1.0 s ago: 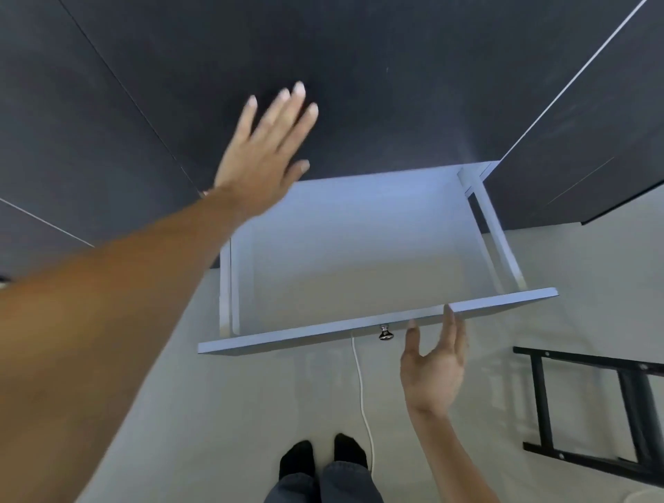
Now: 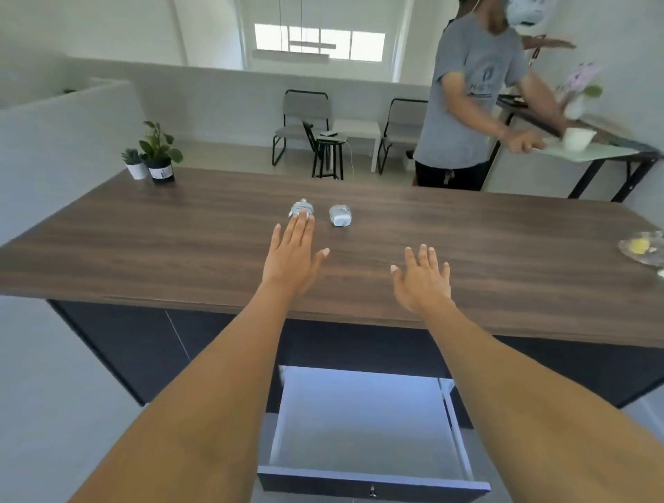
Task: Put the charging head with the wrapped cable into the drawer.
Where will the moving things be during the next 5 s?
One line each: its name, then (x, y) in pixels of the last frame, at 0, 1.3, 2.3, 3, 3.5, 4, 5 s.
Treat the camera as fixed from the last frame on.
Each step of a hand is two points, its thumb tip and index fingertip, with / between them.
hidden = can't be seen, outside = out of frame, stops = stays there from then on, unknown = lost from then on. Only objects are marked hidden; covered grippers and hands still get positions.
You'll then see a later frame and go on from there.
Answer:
white charger with wrapped cable: (301, 208) (303, 208) (303, 237) (322, 383) (319, 401) (315, 422) (323, 422)
white charger with wrapped cable: (340, 216) (332, 209) (343, 238) (382, 375) (355, 404) (345, 423) (347, 423)
left hand: (325, 247)/(307, 213) (306, 226)/(304, 197) (314, 254)/(306, 226) (332, 403)/(323, 363) (327, 417)/(322, 387) (321, 437)/(318, 411) (326, 435)/(321, 406)
right hand: (396, 266)/(412, 245) (332, 227)/(335, 202) (335, 256)/(343, 233) (370, 396)/(377, 359) (349, 419)/(351, 393) (340, 437)/(342, 413) (342, 434)/(347, 406)

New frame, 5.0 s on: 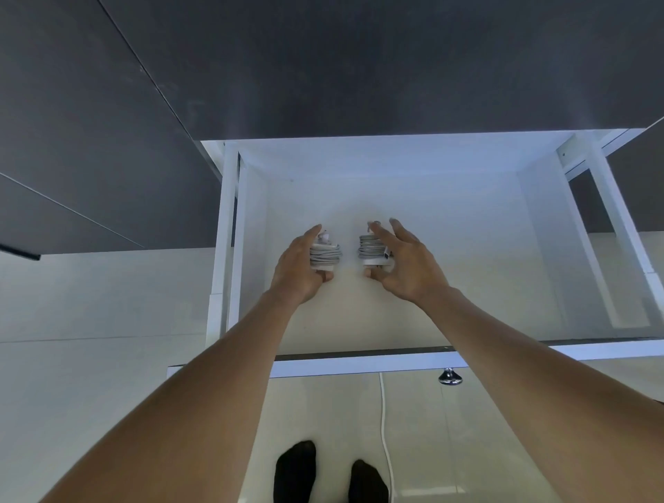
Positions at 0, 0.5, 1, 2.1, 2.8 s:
white drawer with dark front: (425, 259) (425, 259) (422, 256) (416, 178) (394, 181)
left hand: (333, 274)/(318, 225) (349, 316)/(321, 270) (363, 425)/(332, 364) (333, 230)/(309, 189) (335, 188)/(311, 150)
right hand: (365, 269)/(371, 220) (410, 274)/(422, 221) (481, 385)/(492, 337) (428, 221)/(450, 180) (402, 180)/(441, 148)

